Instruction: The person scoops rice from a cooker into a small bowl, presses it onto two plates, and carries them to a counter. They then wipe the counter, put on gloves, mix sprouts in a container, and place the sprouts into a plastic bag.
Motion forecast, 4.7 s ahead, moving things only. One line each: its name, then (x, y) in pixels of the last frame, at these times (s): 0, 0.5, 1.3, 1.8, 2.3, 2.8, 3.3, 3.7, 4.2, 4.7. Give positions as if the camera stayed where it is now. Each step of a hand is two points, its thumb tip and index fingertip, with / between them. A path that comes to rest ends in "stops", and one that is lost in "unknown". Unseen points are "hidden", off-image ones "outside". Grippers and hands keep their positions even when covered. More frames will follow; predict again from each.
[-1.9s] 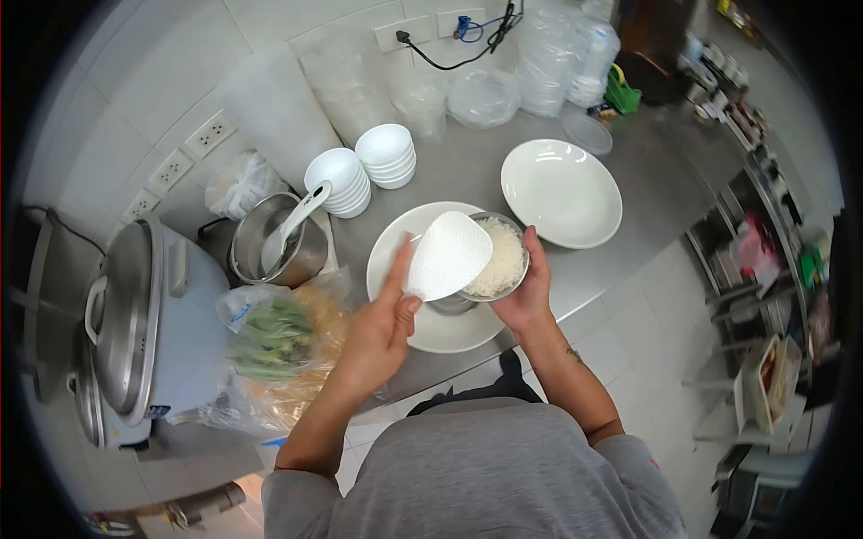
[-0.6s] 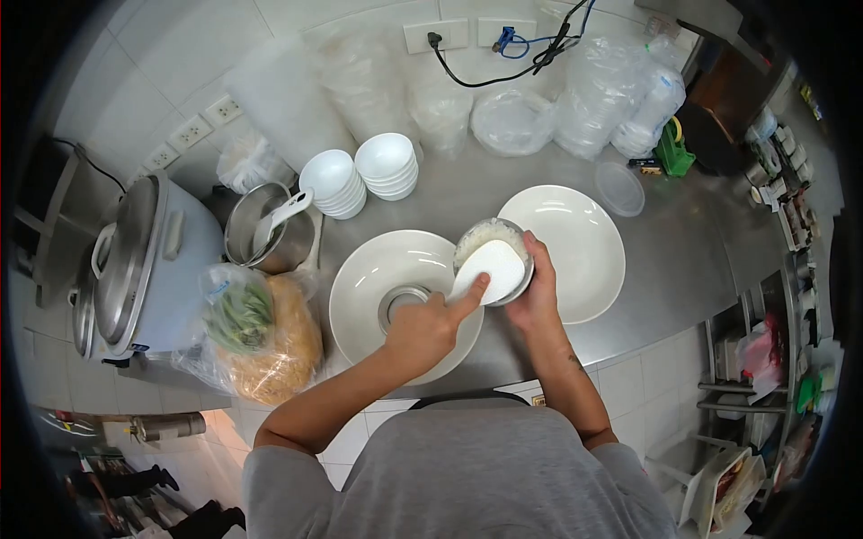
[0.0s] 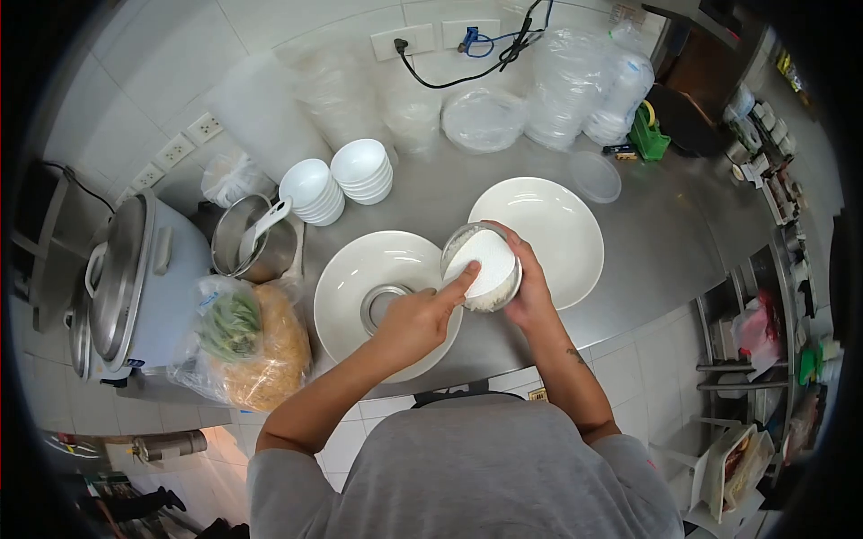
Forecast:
white rice paddle: (479, 267) (497, 290) (238, 239) (248, 239) (248, 239) (248, 239) (248, 239) (248, 239) (248, 239) hidden
small metal bowl: (481, 268) (510, 283) (547, 243) (546, 250) (549, 248) (554, 239) (545, 248) (542, 251) (545, 251) (483, 330)
small metal bowl: (387, 310) (387, 310) (387, 310) (387, 310) (387, 310) (387, 310) (387, 310) (392, 312) (393, 310) (359, 470)
white deep plate: (387, 306) (387, 306) (387, 306) (387, 306) (387, 306) (387, 306) (387, 306) (387, 306) (391, 303) (356, 459)
white deep plate: (538, 243) (538, 243) (538, 243) (538, 243) (538, 243) (538, 243) (538, 243) (538, 243) (537, 240) (478, 302)
left hand: (453, 302)/(473, 264) (465, 314)/(493, 287) (234, 239)/(220, 210) (562, 462)/(636, 332) (618, 469)/(697, 335) (543, 261)/(564, 249) (511, 274)/(520, 260) (391, 336)/(396, 320) (373, 354)/(386, 361) (344, 521)/(349, 511)
right hand: (515, 234)/(485, 224) (546, 241)/(507, 244) (536, 260)/(538, 219) (557, 279)/(556, 256) (554, 277)/(550, 249) (550, 275)/(545, 250) (546, 281)/(543, 250) (533, 279)/(539, 248) (570, 280)/(571, 274) (518, 369)/(519, 350)

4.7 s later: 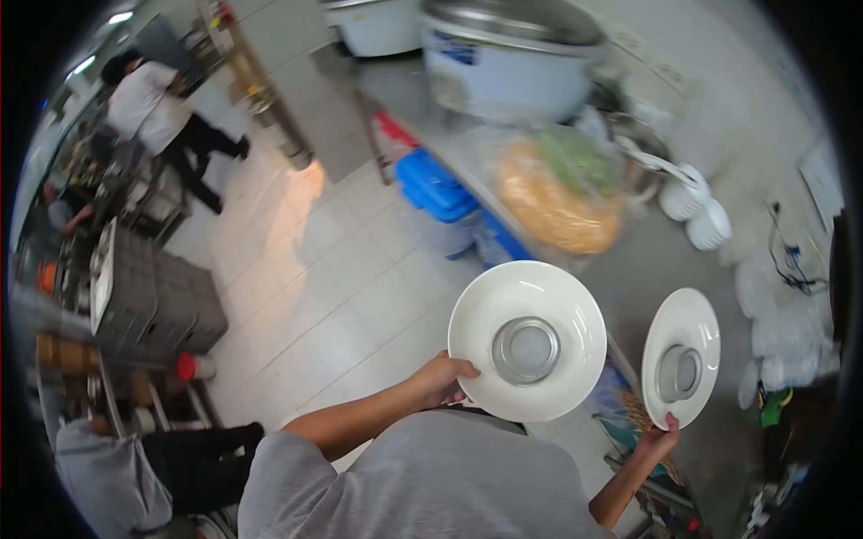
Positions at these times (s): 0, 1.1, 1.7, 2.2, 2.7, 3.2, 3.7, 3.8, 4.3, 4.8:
small metal bowl: (680, 373) (187, 149) (150, 131) (128, 135) (103, 156) (124, 133) (132, 136) (130, 137) hidden hidden
small metal bowl: (526, 350) (165, 270) (139, 188) (130, 174) (122, 170) (126, 146) (121, 154) (121, 156) hidden hidden
white deep plate: (527, 341) (159, 268) (134, 185) (124, 171) (115, 167) (118, 146) (118, 154) (118, 156) (108, 154) hidden
white deep plate: (681, 358) (192, 150) (152, 133) (128, 138) (102, 159) (124, 134) (131, 136) (129, 137) (113, 137) hidden
left hand: (477, 371)/(481, 368) (161, 279)/(166, 278) (134, 193)/(137, 194) (124, 178)/(127, 179) (116, 175)/(118, 176) (121, 152)/(123, 152) (122, 153)/(123, 152) (122, 154)/(124, 153) (117, 163)/(120, 162) (125, 187)/(124, 186)
right hand: (669, 415)/(673, 406) (197, 145)/(200, 143) (157, 126)/(158, 125) (133, 131)/(135, 131) (109, 149)/(109, 150) (128, 129)/(129, 130) (135, 131)/(136, 135) (134, 132)/(134, 137) (109, 145)/(108, 146) (82, 191)/(80, 194)

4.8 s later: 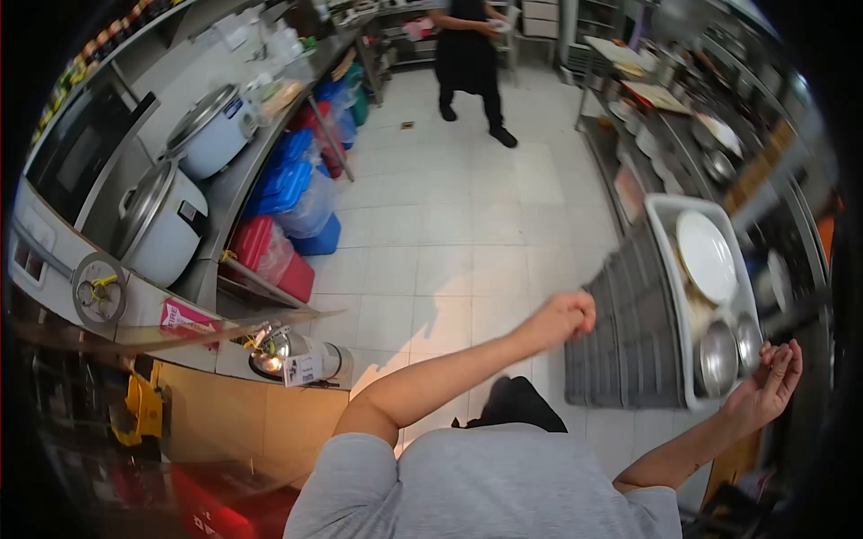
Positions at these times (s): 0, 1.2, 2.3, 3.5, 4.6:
off-white wiping cloth: hidden hidden outside outside (395, 1)
left hand: (577, 321)/(582, 327) (366, 103)/(367, 104) (398, 42)/(400, 44) (428, 6)/(432, 3) (393, 9)/(395, 8)
right hand: (786, 357)/(790, 342) (434, 71)/(440, 71) (460, 63)/(461, 65) (426, 34)/(430, 37) (423, 31)/(427, 33)

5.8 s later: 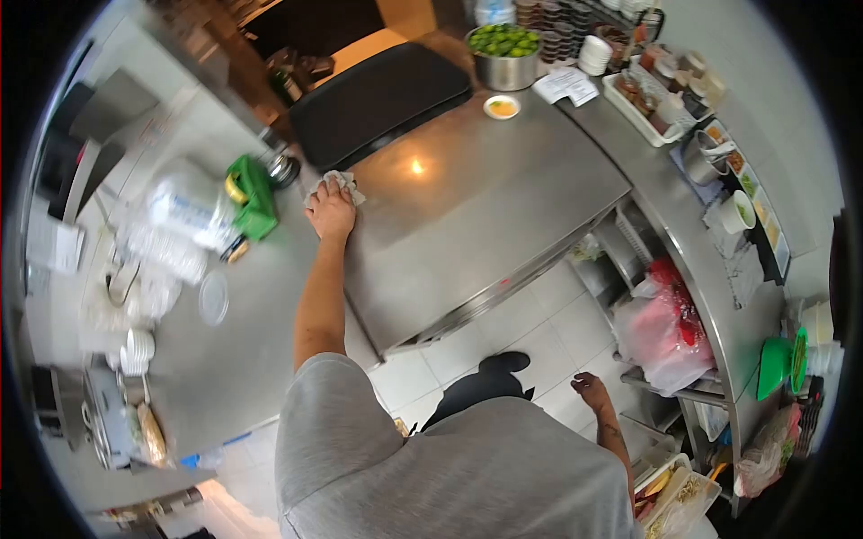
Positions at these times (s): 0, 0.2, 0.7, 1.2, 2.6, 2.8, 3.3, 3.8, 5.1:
off-white wiping cloth: (336, 189) (280, 265) (249, 361) (178, 384) (540, 379) (683, 372) (739, 332) stops
left hand: (347, 189)/(332, 177) (290, 263)/(273, 254) (265, 358)/(250, 344) (183, 385)/(173, 378) (547, 406)/(558, 393) (688, 401)/(704, 394) (731, 444)/(735, 442) outside outside
right hand: (572, 383)/(576, 377) (552, 395)/(558, 386) (482, 447)/(486, 442) (365, 435)/(372, 429) (567, 518)/(584, 504) (626, 503)/(636, 496) (678, 534)/(677, 537) outside outside

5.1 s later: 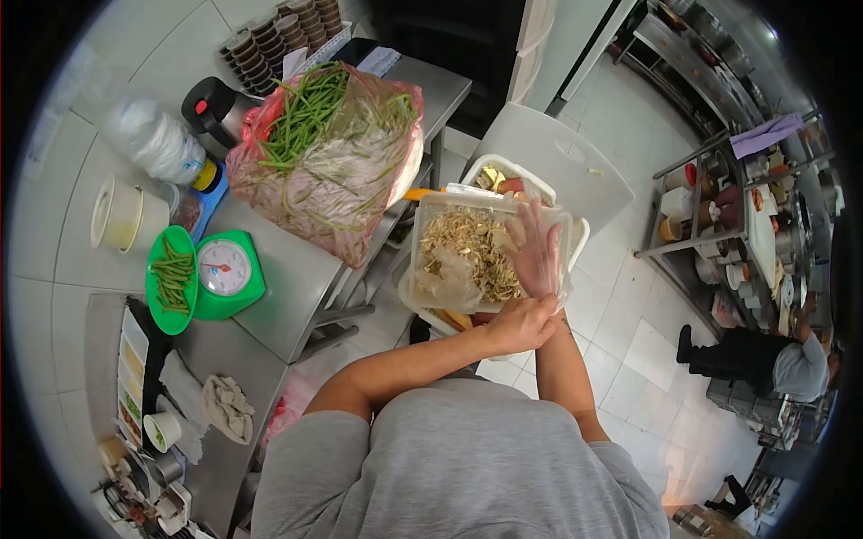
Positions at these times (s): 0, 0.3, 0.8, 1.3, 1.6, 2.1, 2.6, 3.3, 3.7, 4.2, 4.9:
pile of pale sprouts: (472, 252) (472, 252) (472, 252) (472, 252) (472, 252) (472, 252) (472, 252) (472, 252) (494, 252) (482, 257) (484, 257)
left hand: (550, 323)/(548, 311) (543, 340)/(542, 325) (456, 263)/(461, 257) (468, 242)/(482, 231) (468, 266)/(479, 254) (464, 215)/(474, 216) (460, 207)/(486, 213) (475, 240)/(473, 234) (502, 194)/(500, 197) (478, 245)/(459, 231) (483, 241)/(483, 220)
right hand: (562, 226)/(534, 202) (528, 231)/(522, 210) (489, 280)/(490, 257) (502, 253)/(499, 256) (515, 243)/(510, 244) (492, 284)/(492, 279) (477, 303)/(479, 298) (489, 329)/(485, 320) (521, 276)/(531, 255) (506, 287)/(533, 243) (506, 253)/(519, 210)

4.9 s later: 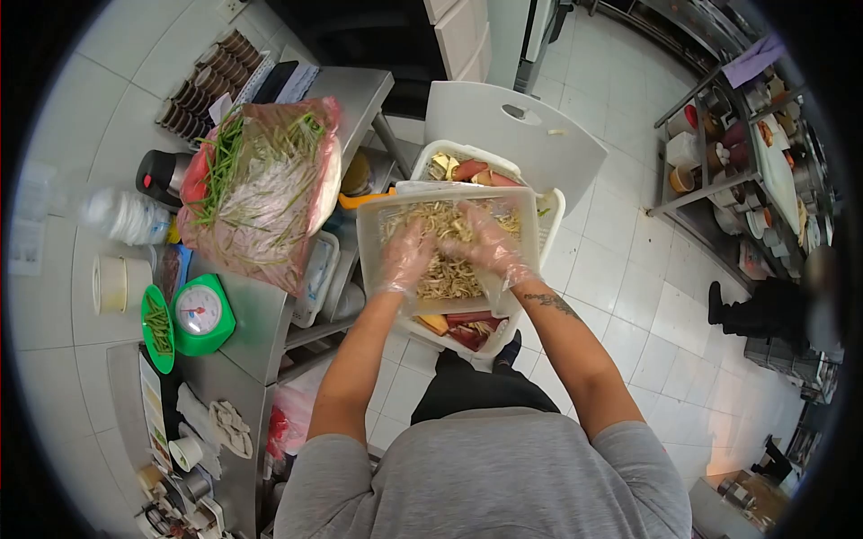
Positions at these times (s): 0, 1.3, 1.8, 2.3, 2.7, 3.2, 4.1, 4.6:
left hand: (427, 240)/(424, 218) (472, 232)/(476, 229) (449, 257)/(457, 237) (435, 232)/(427, 225) (479, 243)/(487, 226) (443, 247)/(438, 230) (446, 237)/(447, 214) (461, 226)/(460, 211)
right hand: (447, 251)/(459, 199) (494, 249)/(491, 249) (477, 289)/(482, 253) (497, 247)/(499, 231) (481, 233)/(481, 220) (478, 219)/(482, 204) (485, 237)/(486, 228) (473, 206)/(474, 196)

